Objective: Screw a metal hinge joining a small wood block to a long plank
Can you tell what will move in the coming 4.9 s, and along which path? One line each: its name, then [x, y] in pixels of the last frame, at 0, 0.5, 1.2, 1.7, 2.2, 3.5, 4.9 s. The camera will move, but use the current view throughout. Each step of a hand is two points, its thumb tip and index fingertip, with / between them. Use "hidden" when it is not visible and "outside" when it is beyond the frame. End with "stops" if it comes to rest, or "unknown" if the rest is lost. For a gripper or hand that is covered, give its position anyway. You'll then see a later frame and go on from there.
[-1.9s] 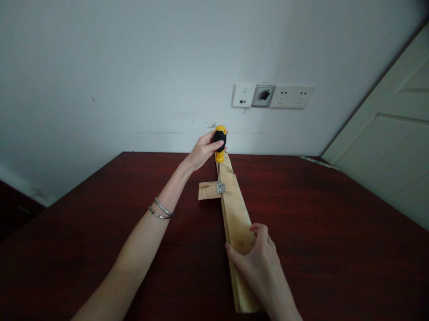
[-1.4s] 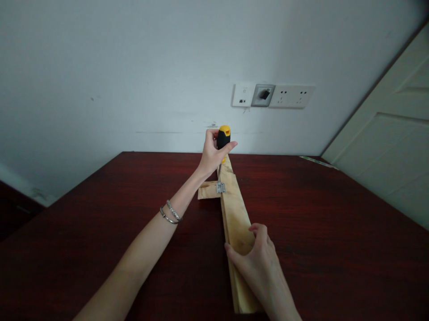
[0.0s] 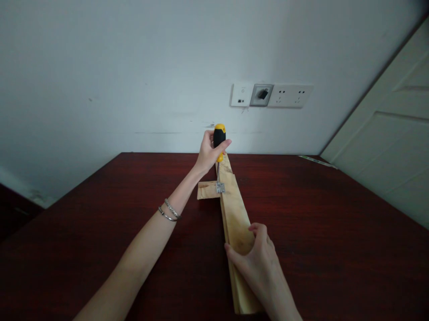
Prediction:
left hand: [231, 140]/[222, 134] [213, 132]/[216, 129] [213, 131]/[218, 127] [227, 139]/[224, 132] [227, 138]/[219, 133] [223, 135]/[215, 129] [226, 139]/[215, 127]

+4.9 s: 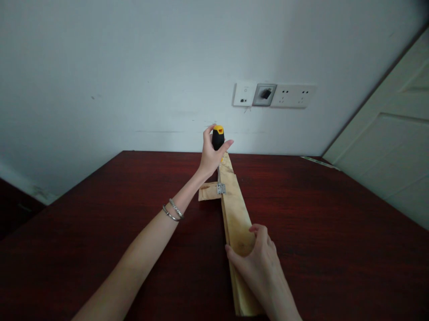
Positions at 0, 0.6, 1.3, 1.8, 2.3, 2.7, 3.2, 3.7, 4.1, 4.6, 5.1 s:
left hand: [228, 139]/[217, 126] [221, 135]/[221, 127] [221, 138]/[221, 125] [229, 146]/[229, 131] [229, 142]/[224, 128] [228, 147]/[230, 136] [228, 140]/[220, 127] [221, 143]/[224, 125] [228, 140]/[219, 129] [220, 139]/[222, 125] [223, 135]/[217, 131]

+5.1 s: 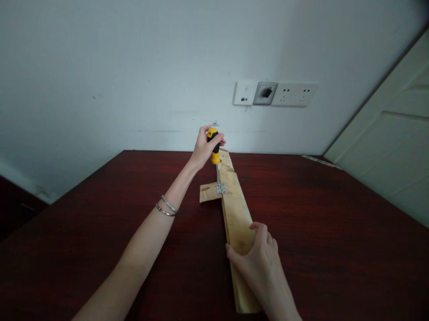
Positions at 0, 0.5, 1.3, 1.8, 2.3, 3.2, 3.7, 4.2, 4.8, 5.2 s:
left hand: [223, 134]/[217, 130] [212, 140]/[220, 126] [212, 132]/[216, 122] [226, 135]/[218, 131] unknown

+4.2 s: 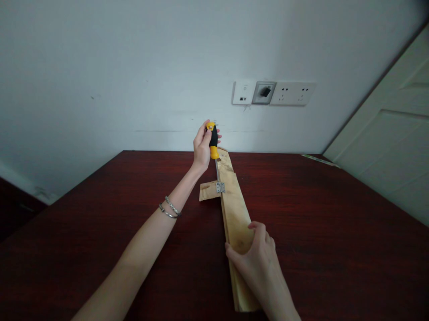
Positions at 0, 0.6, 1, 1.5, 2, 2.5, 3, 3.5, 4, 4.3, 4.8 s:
yellow and black screwdriver: [214, 152] [211, 158] [208, 159] [210, 160] [211, 161] [212, 161] [211, 163] [215, 164] stops
left hand: [210, 128]/[210, 118] [205, 131]/[206, 119] [200, 133]/[200, 122] [204, 136]/[204, 125] [205, 137]/[205, 125] [208, 138]/[207, 128] [207, 139]/[206, 133] [218, 141]/[214, 139] [220, 141]/[213, 142] [225, 146]/[217, 127] [224, 143]/[217, 140]

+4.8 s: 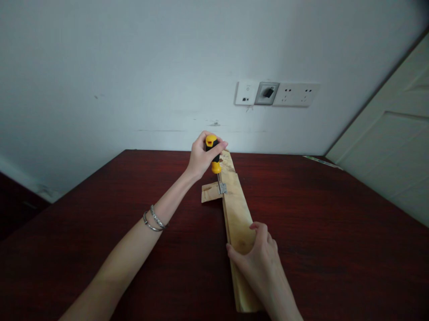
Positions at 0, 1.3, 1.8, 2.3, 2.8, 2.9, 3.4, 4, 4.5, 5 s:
yellow and black screwdriver: [216, 166] [218, 164] [218, 165] [219, 164] [215, 164] [215, 164] [223, 163] [218, 165] [218, 161] [208, 151]
left hand: [226, 144]/[220, 141] [226, 145]/[215, 132] [228, 147]/[221, 130] [221, 151]/[221, 126] [224, 146]/[212, 133] [224, 145]/[211, 137] [229, 147]/[228, 140] [230, 146]/[215, 143] [221, 141]/[221, 142] [203, 126]/[206, 133]

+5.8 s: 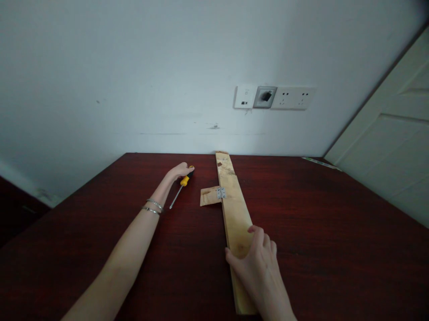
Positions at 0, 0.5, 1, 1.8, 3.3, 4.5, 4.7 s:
small wood block: [210, 196] [210, 196] [210, 196] [212, 195] [234, 191] [233, 194] [233, 195]
left hand: [196, 170]/[189, 173] [195, 173]/[189, 175] [195, 174]/[188, 174] [208, 211]/[206, 191] [248, 203]/[246, 180] [239, 203]/[238, 187] [243, 206]/[242, 190]

